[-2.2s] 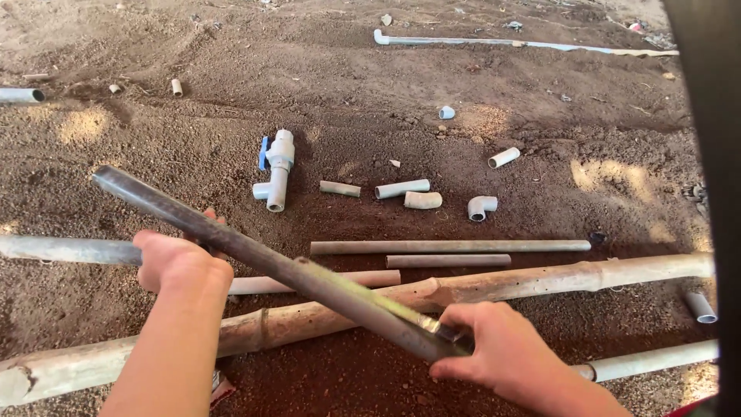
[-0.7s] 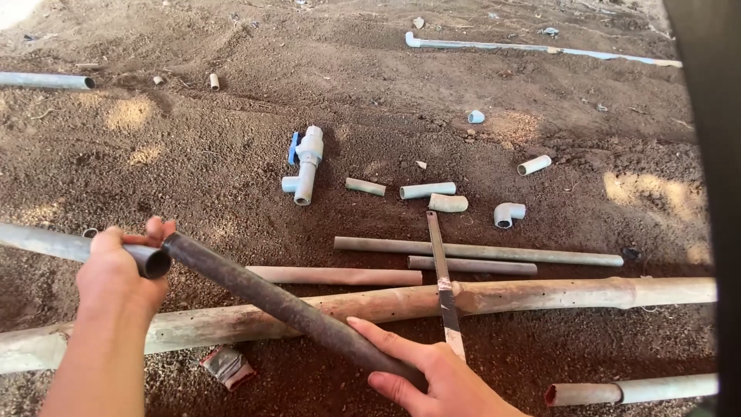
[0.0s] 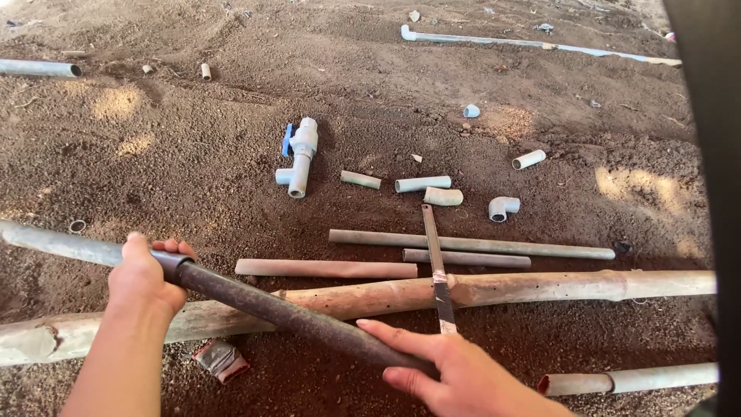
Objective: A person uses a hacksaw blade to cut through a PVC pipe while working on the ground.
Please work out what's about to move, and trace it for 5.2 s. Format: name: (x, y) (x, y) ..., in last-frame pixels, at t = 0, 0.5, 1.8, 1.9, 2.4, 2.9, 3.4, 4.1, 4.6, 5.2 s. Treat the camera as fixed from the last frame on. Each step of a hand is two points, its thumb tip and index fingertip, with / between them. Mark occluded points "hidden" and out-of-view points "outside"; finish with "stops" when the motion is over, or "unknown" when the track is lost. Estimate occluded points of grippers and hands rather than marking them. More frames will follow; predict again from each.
long dark grey PVC pipe: (376, 350) (413, 342) (395, 359) (401, 363) (427, 356) (445, 351) (453, 351) (467, 299) (452, 318) (447, 324)
light grey PVC pipe with socket end: (64, 246) (67, 258) (67, 263) (68, 267) (66, 269) (79, 270) (89, 275) (71, 330) (32, 326) (34, 321)
left hand: (129, 238)/(148, 242) (141, 262)/(151, 261) (140, 266)/(152, 264) (146, 274)/(157, 275) (161, 273)/(158, 277) (177, 267)/(185, 276) (204, 268)/(189, 286) (180, 290)/(178, 301) (179, 297)/(166, 310) (170, 291)/(158, 307)
right hand: (394, 380)/(362, 332) (406, 361)/(371, 316) (386, 381)/(362, 334) (388, 381)/(359, 344) (382, 372)/(370, 341) (387, 353)/(403, 348) (409, 356)/(411, 353) (401, 318)/(410, 325) (398, 323)/(401, 323) (391, 328)/(394, 328)

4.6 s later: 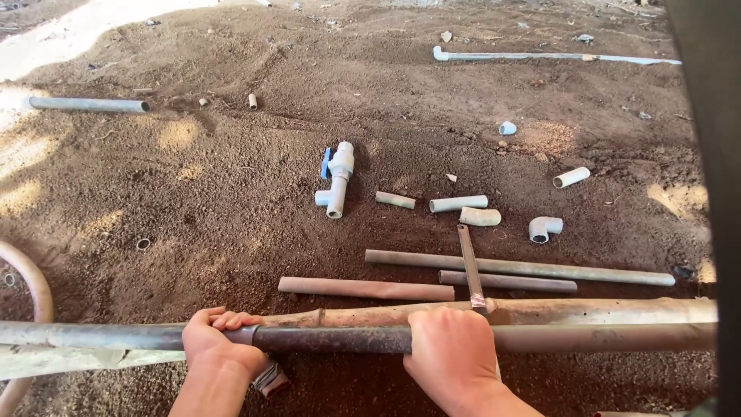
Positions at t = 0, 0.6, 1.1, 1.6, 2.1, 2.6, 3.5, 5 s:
long dark grey PVC pipe: (480, 339) (475, 345) (471, 366) (464, 363) (356, 341) (344, 384) (201, 409) (134, 362)
light grey PVC pipe with socket end: (98, 336) (100, 332) (107, 294) (83, 312) hidden hidden hidden hidden
left hand: (219, 312)/(208, 324) (212, 307)/(201, 321) (216, 280)/(202, 304) (198, 291)/(182, 317) outside (228, 267)/(220, 247) (297, 363)/(306, 353) (289, 363)/(277, 343)
right hand: (425, 343)/(429, 343) (418, 348)/(421, 348) (420, 367)/(419, 369) (410, 365)/(411, 369) (380, 350)/(373, 302) (334, 401)/(330, 371) (367, 372)/(336, 353) (356, 343)/(376, 328)

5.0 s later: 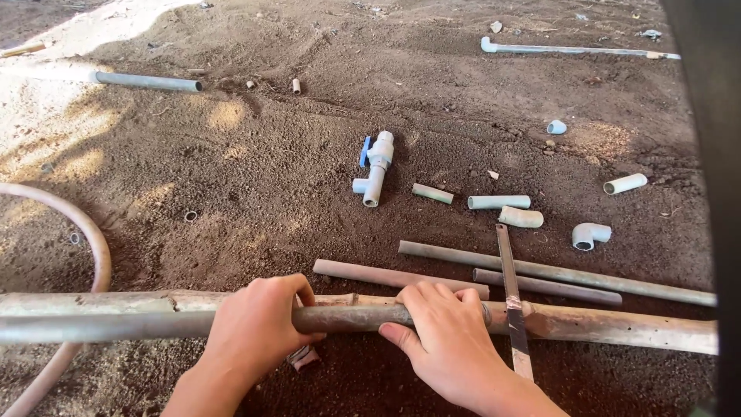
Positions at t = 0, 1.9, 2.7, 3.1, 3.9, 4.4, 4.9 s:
long dark grey PVC pipe: (174, 326) (210, 318) (221, 331) (241, 331) (223, 306) (201, 296) (194, 306)
hacksaw blade with taped handle: (513, 303) (513, 303) (513, 303) (513, 303) (522, 262) (508, 270) (455, 256)
long bamboo pole: (438, 316) (403, 348) (400, 318) stops
left hand: (315, 341)/(305, 320) (160, 354)/(169, 338) (427, 397)/(417, 320) (430, 380)/(420, 345) (399, 333)/(384, 298) (364, 304)/(343, 291) (376, 302)/(357, 309)
right hand: (382, 327)/(402, 315) (385, 337)/(410, 327) (452, 349)/(439, 311) (573, 339)/(565, 368) (468, 310)/(487, 347) (465, 336)/(455, 338) (459, 288)/(442, 305)

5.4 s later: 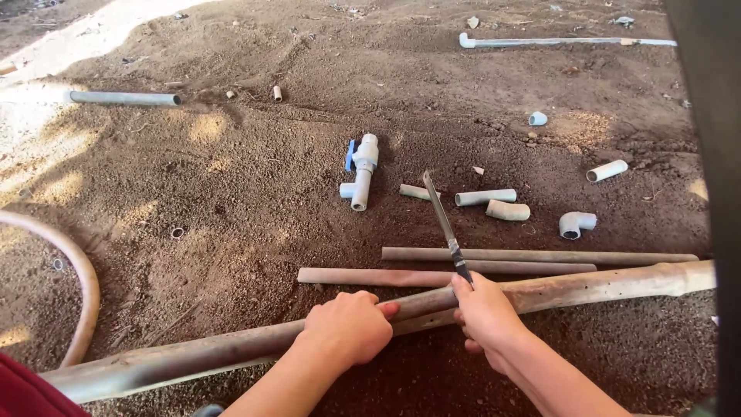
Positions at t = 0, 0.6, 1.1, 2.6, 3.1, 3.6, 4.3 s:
long dark grey PVC pipe: (191, 356) (242, 394) (227, 388) (235, 394) (248, 395) (249, 394) (245, 390)
hacksaw blade with taped handle: (454, 247) (458, 255) (439, 301) (430, 324) (436, 329) (442, 334) (421, 320)
left hand: (382, 313)/(371, 328) (397, 336)/(387, 316) (369, 320)/(360, 314) (394, 323)/(381, 315) (396, 329)/(385, 316) (397, 326)/(384, 320) (389, 328)/(387, 310)
right hand: (460, 280)/(445, 289) (464, 285)/(455, 300) (469, 357)/(462, 354) (466, 390)/(466, 382) (473, 396)/(471, 390) (475, 402)/(476, 390) (452, 372)/(452, 366)

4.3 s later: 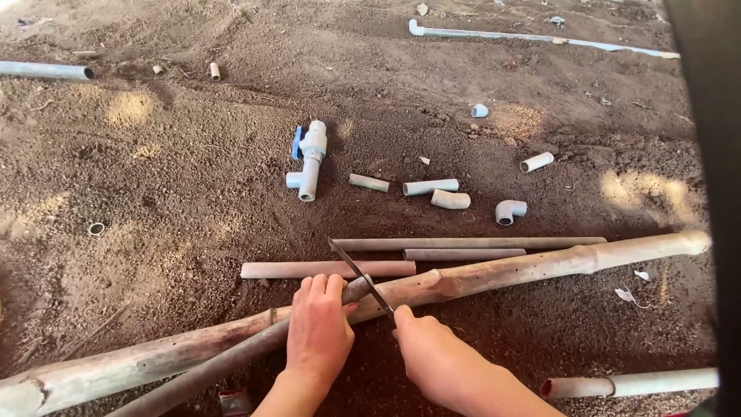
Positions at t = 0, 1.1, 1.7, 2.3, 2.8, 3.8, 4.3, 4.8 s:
long dark grey PVC pipe: (191, 380) (189, 379) (196, 373) (204, 374) (199, 376) (199, 373) (210, 368) (200, 371)
hacksaw blade with taped handle: (382, 301) (405, 320) (396, 318) (393, 307) (397, 314) (406, 318) stops
left hand: (348, 310)/(346, 292) (343, 303)/(349, 290) (341, 298)/(345, 283) (343, 301)/(346, 286) (344, 300)/(347, 289) (341, 295)/(347, 281) (351, 301)/(348, 284) (353, 299)/(353, 279)
right hand: (410, 350)/(410, 344) (438, 378)/(438, 373) (429, 382)/(420, 365) (417, 351)/(415, 350) (424, 364)/(423, 363) (461, 394)/(419, 324) (455, 388)/(417, 323) (464, 393)/(422, 321)

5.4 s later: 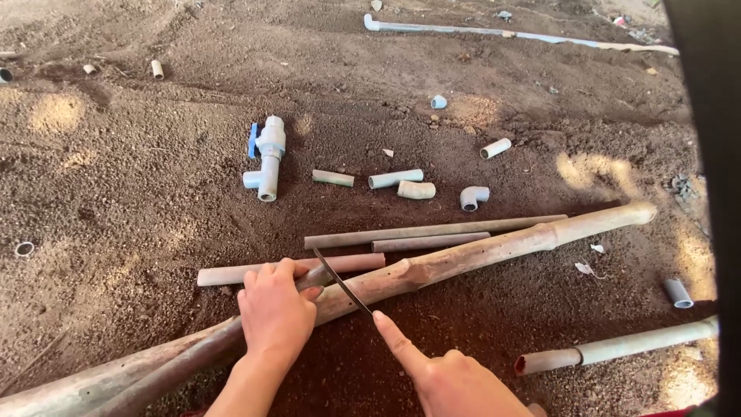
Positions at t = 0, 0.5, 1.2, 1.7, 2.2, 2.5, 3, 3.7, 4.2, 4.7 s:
long dark grey PVC pipe: (156, 386) (146, 397) (158, 390) (154, 387) (155, 393) (155, 395) (157, 402) (149, 403) (150, 398) (154, 396)
hacksaw blade with taped handle: (368, 310) (367, 318) (366, 307) (369, 294) (352, 293) (334, 277) (334, 271) (345, 287) (346, 287) (354, 251)
left hand: (313, 290)/(304, 276) (310, 301)/(303, 287) (308, 299)/(303, 284) (309, 295)/(304, 285) (316, 298)/(307, 286) (315, 299)/(309, 286) stops
right hand: (432, 390)/(385, 314) (434, 398)/(383, 320) (426, 369)/(378, 310) (399, 360)/(387, 297) (394, 343)/(359, 293) (395, 338)/(344, 278) (387, 332)/(345, 270) (405, 358)/(356, 285) (405, 364)/(358, 284) (393, 324)/(363, 257)

